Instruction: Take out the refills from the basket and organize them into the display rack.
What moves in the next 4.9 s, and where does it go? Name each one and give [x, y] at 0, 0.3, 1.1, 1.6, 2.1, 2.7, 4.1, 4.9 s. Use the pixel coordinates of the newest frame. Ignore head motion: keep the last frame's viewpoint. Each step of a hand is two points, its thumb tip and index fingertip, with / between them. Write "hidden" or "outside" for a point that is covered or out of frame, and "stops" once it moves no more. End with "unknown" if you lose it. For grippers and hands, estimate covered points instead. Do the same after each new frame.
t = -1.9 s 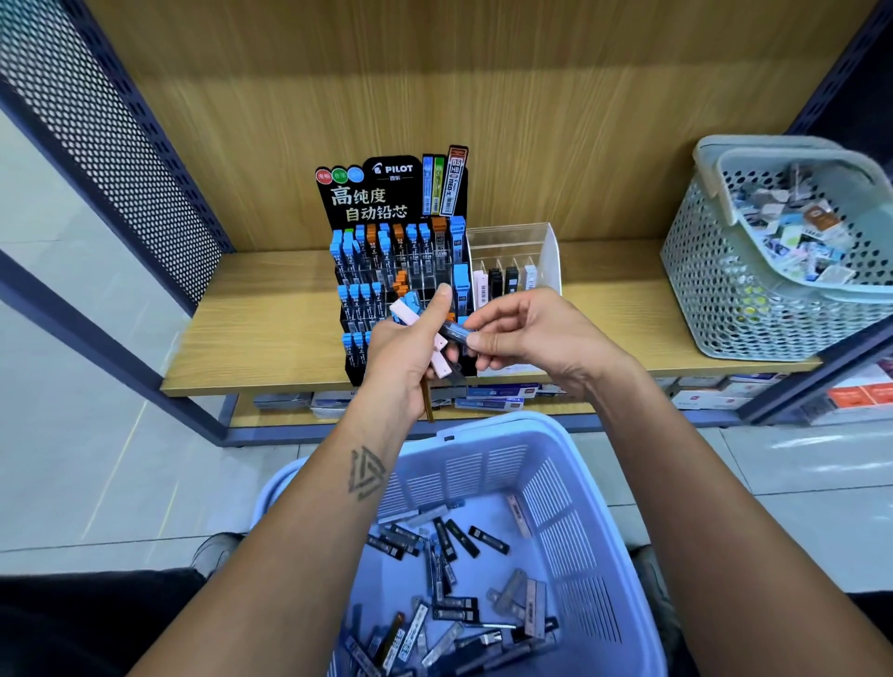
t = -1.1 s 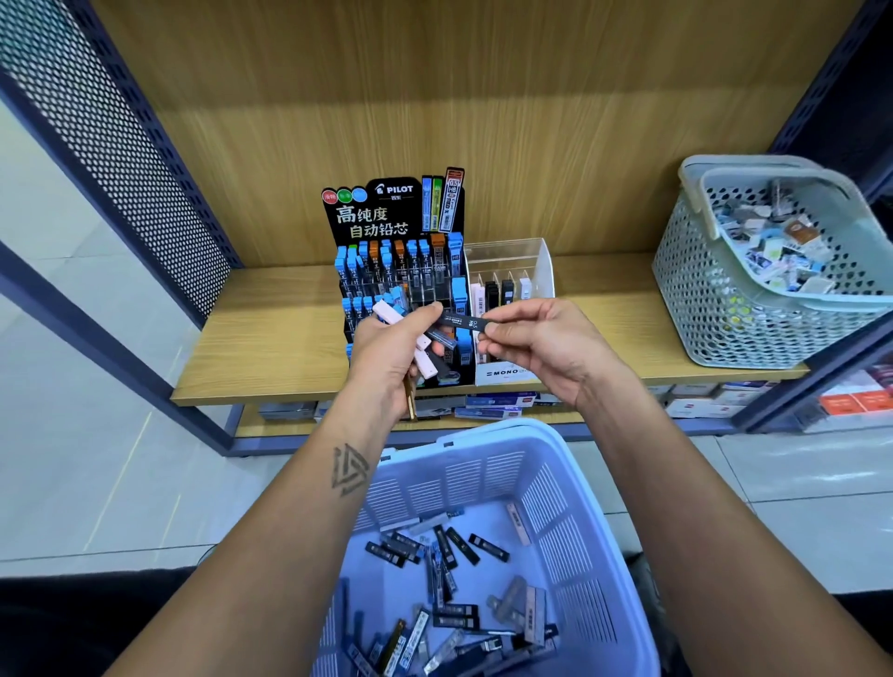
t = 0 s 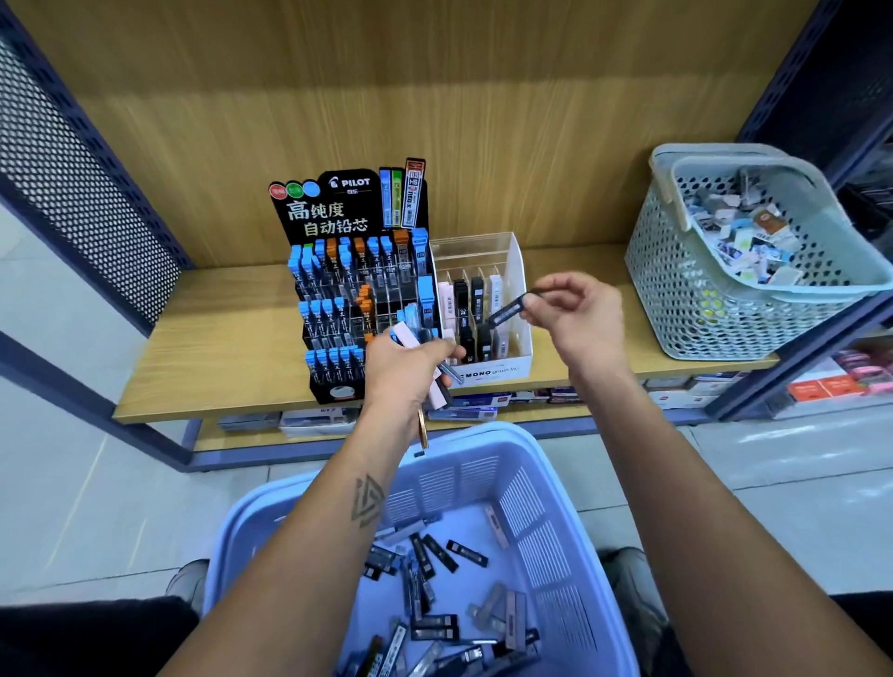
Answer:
bunch of pencil lead refills: [420, 352] [418, 333] [410, 342] [392, 337] [391, 325] [281, 280] [263, 306] [317, 329]
black refill case: [507, 311] [489, 289] [477, 300] stops
blue-capped refill tube: [448, 370] [447, 353] [444, 365] [428, 357] [448, 334] [420, 278] [337, 303] hidden
pink refill case: [410, 343] [408, 325] [402, 334] [389, 339] [383, 328] [270, 274] [257, 310] [321, 322]
pink refill case: [434, 392] [434, 375] [430, 384] [414, 387] [406, 376] [302, 321] [287, 353] [330, 386]
orange refill tube: [421, 426] [422, 407] [417, 419] [402, 422] [392, 408] hidden [281, 383] [315, 419]
left hand: [448, 345]/[444, 344] [445, 330]/[443, 334] [442, 340]/[433, 344] [429, 309]/[411, 337] [427, 322]/[425, 331] [322, 271]/[314, 277] [302, 298]/[290, 313] [361, 323]/[338, 341]
right hand: [525, 300]/[532, 286] [500, 279]/[494, 267] [494, 291]/[482, 280] [437, 375]/[439, 357] [456, 365]/[458, 344] [419, 298]/[416, 257] [334, 287]/[334, 281] [333, 305]/[347, 306]

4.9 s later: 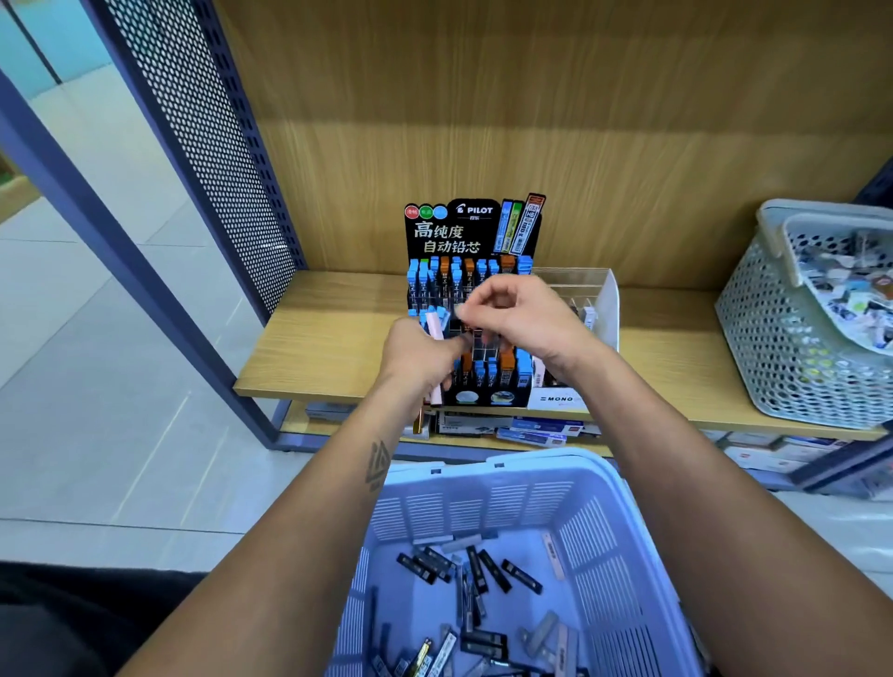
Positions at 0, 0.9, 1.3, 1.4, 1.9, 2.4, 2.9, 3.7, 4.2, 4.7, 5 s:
bunch of pencil lead refills: [431, 335] [454, 342] [458, 331] [475, 315] [487, 312] [503, 258] [499, 270] [492, 278] [491, 277] [489, 277] [483, 293]
pink refill case: [435, 329] [516, 325] [521, 331] [535, 342] [602, 312] [558, 313] [546, 330] stops
pink refill case: [435, 388] [455, 387] [464, 376] [479, 370] [492, 362] [497, 307] [496, 319] [490, 327] [490, 327] [489, 328] [487, 338]
orange refill tube: [419, 416] [440, 414] [450, 406] [460, 395] [479, 390] hidden hidden hidden hidden hidden hidden
left hand: [469, 335]/[448, 349] [490, 346]/[488, 348] [499, 334]/[494, 340] [513, 326]/[501, 334] [522, 320]/[511, 326] [532, 279]/[525, 283] [528, 288]/[519, 291] [524, 297]/[511, 298] [522, 297]/[511, 298] [522, 298]/[511, 301] [514, 291]/[507, 307]
right hand: [457, 315]/[467, 318] [531, 320]/[528, 303] [540, 336]/[540, 326] [540, 349]/[540, 336] [602, 306]/[602, 290] [559, 296]/[559, 290] [541, 310]/[541, 300] [554, 314]/[544, 307] [558, 313]/[541, 304] [564, 317]/[541, 303] [532, 308]/[524, 306]

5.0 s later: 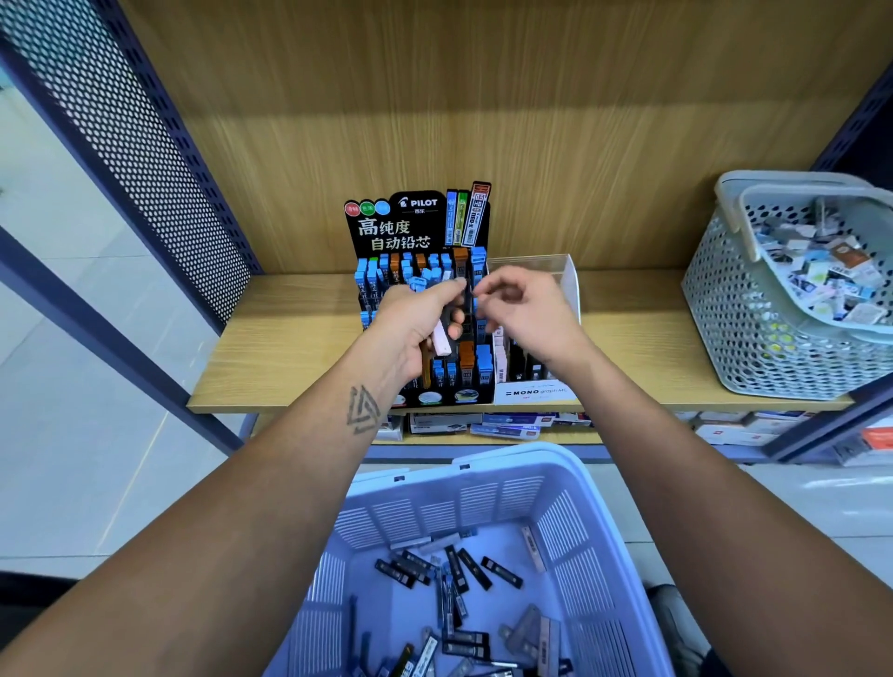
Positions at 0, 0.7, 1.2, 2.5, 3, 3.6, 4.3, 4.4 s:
bunch of pencil lead refills: [431, 290] [406, 301] [410, 302] [428, 292] [436, 304] [446, 257] [449, 269] [447, 270]
pink refill case: [440, 336] [429, 347] [459, 309] [494, 301] [496, 303] [507, 251] [497, 275] [494, 279]
orange refill tube: hidden hidden hidden hidden [417, 371] [432, 320] [434, 339] [432, 339]
left hand: [463, 286]/[458, 303] [421, 303]/[418, 310] [431, 287]/[436, 305] [459, 307]/[454, 308] [473, 319]/[475, 328] [481, 274]/[478, 278] [481, 286]/[473, 294] [479, 287]/[471, 295]
right hand: [483, 303]/[475, 301] [437, 359]/[432, 347] [487, 322]/[474, 326] [501, 318]/[503, 289] [511, 288]/[513, 278] [524, 238]/[525, 229] [500, 261]/[496, 255] [497, 267]/[493, 260]

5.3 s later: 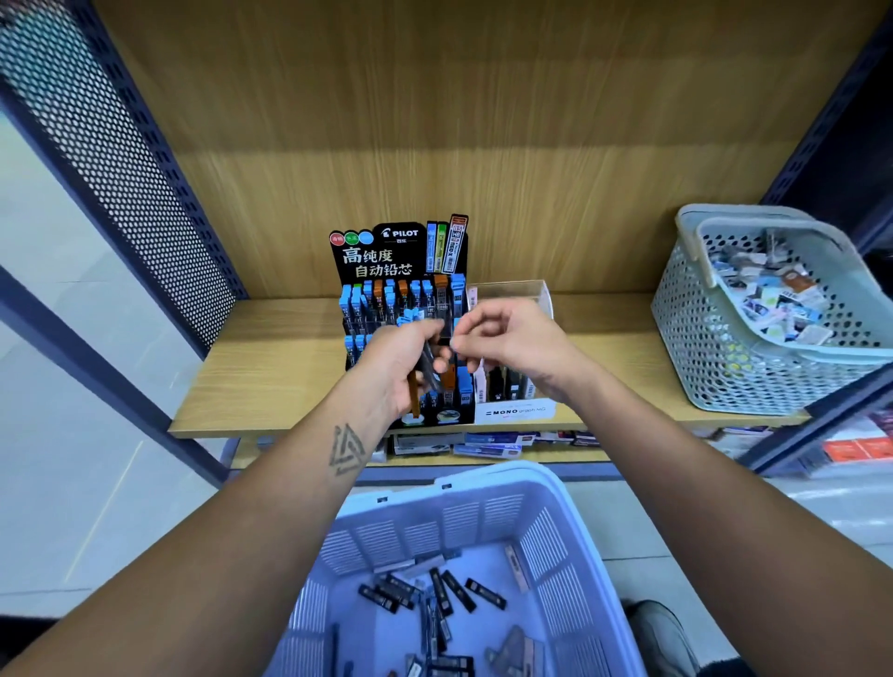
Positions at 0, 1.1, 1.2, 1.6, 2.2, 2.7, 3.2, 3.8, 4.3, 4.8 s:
bunch of pencil lead refills: [417, 334] [411, 353] [415, 354] [426, 342] [461, 330] [445, 323] [442, 325] [441, 325] [447, 338] [435, 355]
black refill case: [437, 343] [446, 334] [451, 334] [479, 337] [525, 321] [516, 337] [508, 342] [507, 339] [508, 340] hidden
orange refill tube: [413, 392] [397, 389] [400, 392] [418, 402] [454, 398] [443, 389] [437, 394] [435, 395] [434, 407] [404, 408]
left hand: [439, 330]/[445, 342] [434, 334]/[435, 341] [439, 336]/[443, 345] [463, 344]/[466, 349] [492, 341]/[489, 346] [479, 330]/[475, 339] [475, 337]/[471, 343] [473, 340]/[470, 347] [484, 355]/[478, 364] [471, 369]/[473, 376]
right hand: [452, 354]/[457, 346] [474, 329]/[466, 320] [477, 326]/[471, 317] [503, 330]/[496, 312] [548, 310]/[548, 294] [522, 317]/[516, 309] [514, 325]/[509, 317] [515, 337]/[509, 330] [521, 327]/[511, 325] [492, 339]/[488, 329]

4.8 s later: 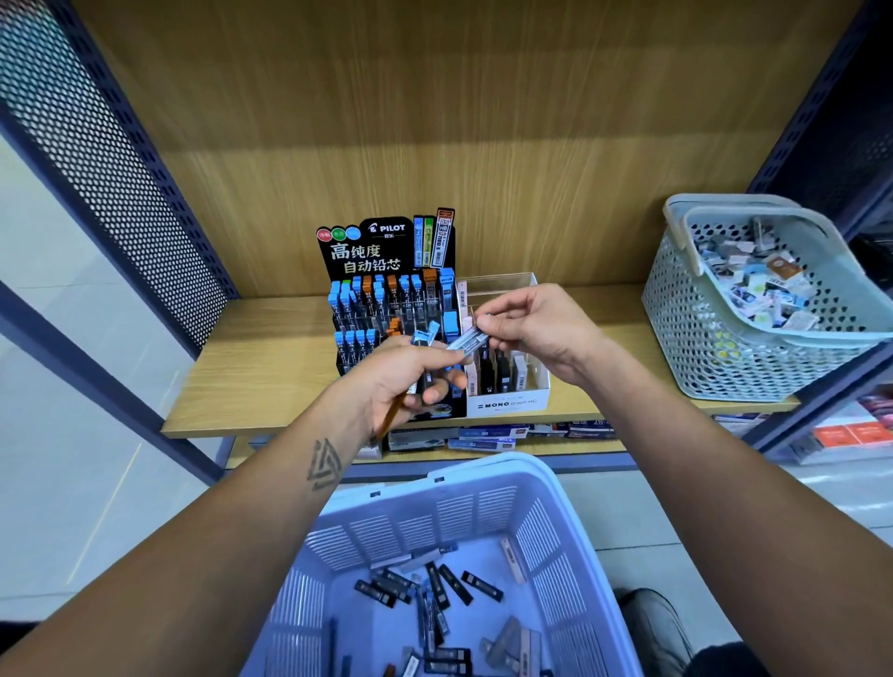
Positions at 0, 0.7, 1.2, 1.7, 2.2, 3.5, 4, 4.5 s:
bunch of pencil lead refills: [424, 348] [352, 331] [310, 329] [253, 317] [259, 320] [265, 321] stops
blue-capped refill tube: [470, 342] [401, 337] [348, 337] [384, 272] [351, 288] [352, 294] [355, 297] [355, 305]
blue-capped refill tube: hidden [397, 307] [351, 306] [289, 287] [296, 293] [301, 296] [304, 295] [311, 297]
orange refill tube: [394, 402] [348, 405] [306, 414] [286, 394] [289, 399] [295, 399] [296, 398] [302, 399]
left hand: [460, 361]/[462, 368] [383, 326]/[386, 337] [334, 323]/[340, 334] [285, 317]/[292, 320] [293, 321]/[301, 325] [296, 323]/[306, 326] [300, 322]/[309, 325] [306, 323]/[315, 326]
right hand: [480, 331]/[476, 321] [422, 344]/[420, 335] [349, 352]/[353, 341] [385, 258]/[380, 236] [352, 270]/[347, 259] [358, 273]/[349, 263] [355, 276]/[355, 283] [362, 277]/[354, 285]

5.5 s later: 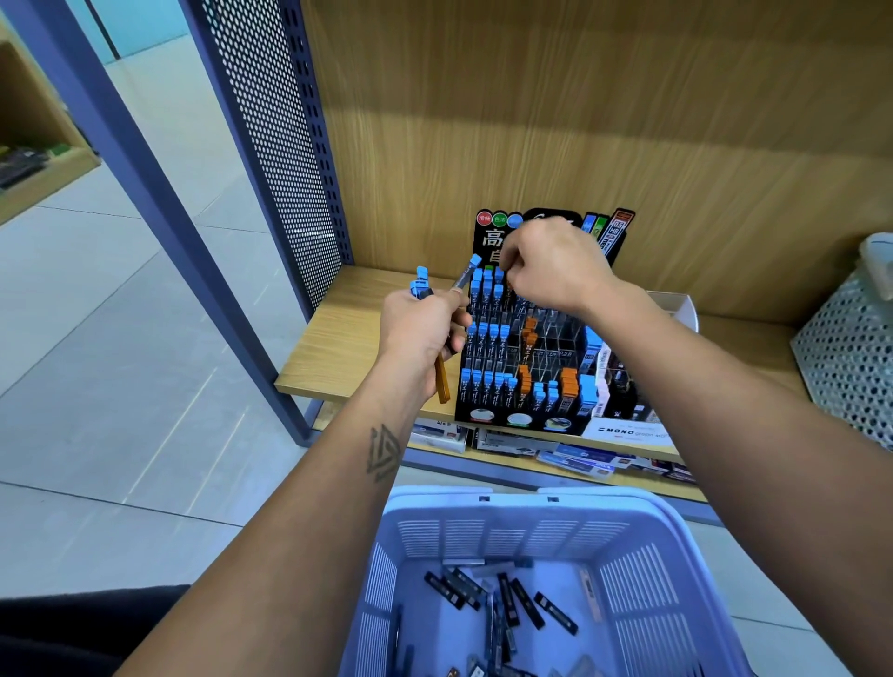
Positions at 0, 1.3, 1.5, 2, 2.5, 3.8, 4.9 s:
bunch of pencil lead refills: [423, 293] [471, 331] [467, 323] [441, 318] [437, 312] [509, 371] [479, 346]
blue-capped refill tube: [466, 274] [531, 314] [525, 310] [512, 283] [501, 288] hidden hidden
orange refill tube: [441, 380] [457, 406] [462, 400] [453, 395] [448, 390] [555, 365] [553, 270]
left hand: [458, 301]/[465, 305] [514, 336]/[522, 345] [511, 339]/[512, 337] [482, 328]/[484, 330] [477, 322]/[482, 323] [551, 363]/[554, 373] [515, 348]/[503, 348]
right hand: [523, 265]/[503, 267] [545, 295]/[543, 286] [547, 298]/[547, 284] [518, 261]/[516, 255] [509, 269]/[507, 271] [561, 407]/[558, 399] [566, 253]/[563, 246]

